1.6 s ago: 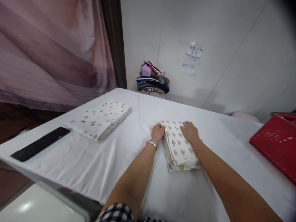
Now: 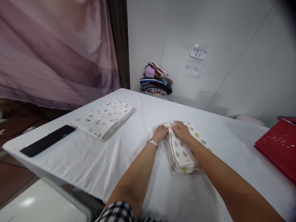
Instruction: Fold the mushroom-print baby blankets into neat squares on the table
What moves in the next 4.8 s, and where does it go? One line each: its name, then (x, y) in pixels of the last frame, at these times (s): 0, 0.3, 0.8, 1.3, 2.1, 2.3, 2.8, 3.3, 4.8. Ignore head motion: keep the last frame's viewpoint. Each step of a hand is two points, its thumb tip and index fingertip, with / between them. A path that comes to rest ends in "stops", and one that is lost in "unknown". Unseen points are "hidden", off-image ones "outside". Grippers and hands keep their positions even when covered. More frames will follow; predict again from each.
left hand: (169, 130)/(167, 130) (166, 127)/(165, 127) (166, 127)/(164, 125) (165, 129)/(164, 124) (164, 128)/(163, 125) (164, 128)/(163, 125) (163, 128)/(163, 123) (164, 127)/(163, 122) (178, 143)/(170, 137)
right hand: (172, 126)/(173, 122) (169, 127)/(168, 123) (165, 124)/(163, 120) (167, 124)/(163, 121) (167, 126)/(165, 121) (166, 136)/(164, 127) (168, 137)/(165, 130) (193, 133)/(196, 129) (187, 153)/(185, 145)

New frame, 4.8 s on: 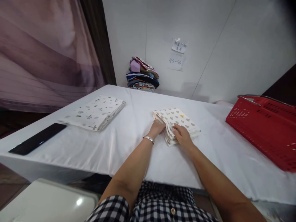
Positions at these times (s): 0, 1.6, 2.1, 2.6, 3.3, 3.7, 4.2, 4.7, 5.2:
right hand: (174, 130)/(172, 125) (181, 135)/(173, 129) (180, 137)/(171, 133) (176, 141)/(170, 133) (173, 139)/(170, 136) (172, 140)/(168, 137) (172, 139)/(169, 136) (172, 139)/(168, 135) (168, 145)/(165, 132)

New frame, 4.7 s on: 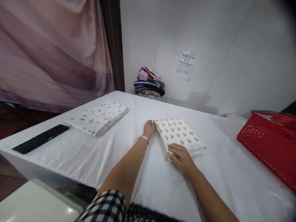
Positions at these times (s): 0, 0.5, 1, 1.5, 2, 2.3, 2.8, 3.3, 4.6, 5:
right hand: (171, 155)/(167, 149) (167, 161)/(164, 146) (168, 157)/(165, 149) (170, 152)/(168, 147) (160, 121)/(160, 118) (164, 122)/(164, 120) (160, 122)/(159, 120) stops

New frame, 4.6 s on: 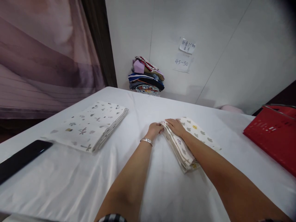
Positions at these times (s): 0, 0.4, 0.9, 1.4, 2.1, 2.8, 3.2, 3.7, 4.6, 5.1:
left hand: (162, 128)/(163, 128) (162, 127)/(163, 123) (162, 126)/(163, 124) (162, 126)/(164, 124) (162, 126)/(163, 126) (161, 126)/(161, 125) (161, 125)/(160, 123) (161, 127)/(162, 123) (159, 125)/(163, 120) (153, 133)/(153, 129)
right hand: (167, 123)/(164, 121) (167, 123)/(164, 121) (167, 124)/(164, 121) (167, 124)/(164, 121) (189, 118)/(191, 118) (187, 118)/(189, 121) (176, 129)/(172, 123) (179, 158)/(174, 143) (185, 169)/(178, 158) (193, 178)/(183, 166)

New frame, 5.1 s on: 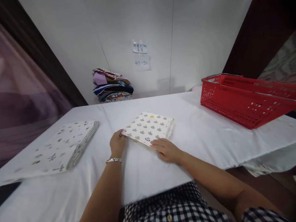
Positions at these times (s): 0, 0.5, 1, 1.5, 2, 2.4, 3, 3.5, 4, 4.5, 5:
left hand: (124, 134)/(124, 130) (127, 139)/(127, 131) (130, 140)/(134, 133) (132, 138)/(133, 131) (144, 145)/(142, 151) (145, 143)/(147, 144) (142, 144)/(147, 140) (146, 145)/(151, 142) (147, 145)/(150, 143) (147, 144)/(149, 142) (148, 147)/(149, 147)
right hand: (160, 152)/(150, 147) (160, 154)/(151, 146) (152, 148)/(150, 143) (153, 140)/(154, 143) (153, 139)/(153, 143) (152, 144)/(152, 143) (154, 139)/(155, 142) (154, 139)/(154, 142) (154, 139)/(154, 141) (153, 140)/(154, 141) (154, 142)/(152, 142)

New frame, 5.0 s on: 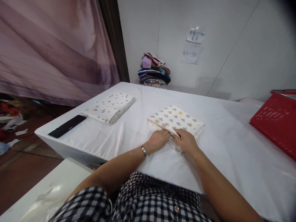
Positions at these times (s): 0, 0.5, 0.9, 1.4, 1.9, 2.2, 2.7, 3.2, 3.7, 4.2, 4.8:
folded cream blanket with gray and yellow motifs: (176, 124) (176, 123) (176, 123) (176, 123) (176, 123) (178, 126) (178, 125) (178, 126) (178, 126) (177, 120) (176, 117)
left hand: (168, 137)/(168, 137) (169, 136)/(168, 137) (168, 137)/(167, 138) (168, 136)/(169, 136) (170, 139)/(175, 138) (169, 135)/(167, 137) (168, 132)/(169, 125) (174, 123)/(171, 116) (169, 118)/(163, 112) (171, 110)/(168, 101) (193, 131)/(188, 127)
right hand: (175, 135)/(173, 134) (178, 134)/(173, 131) (177, 138)/(172, 139) (173, 145)/(169, 136) (187, 146)/(180, 137) (194, 153)/(186, 142) (175, 149)/(177, 134) (182, 124)/(188, 118) (186, 125)/(188, 121) (192, 125)/(194, 120) (202, 121)/(202, 116)

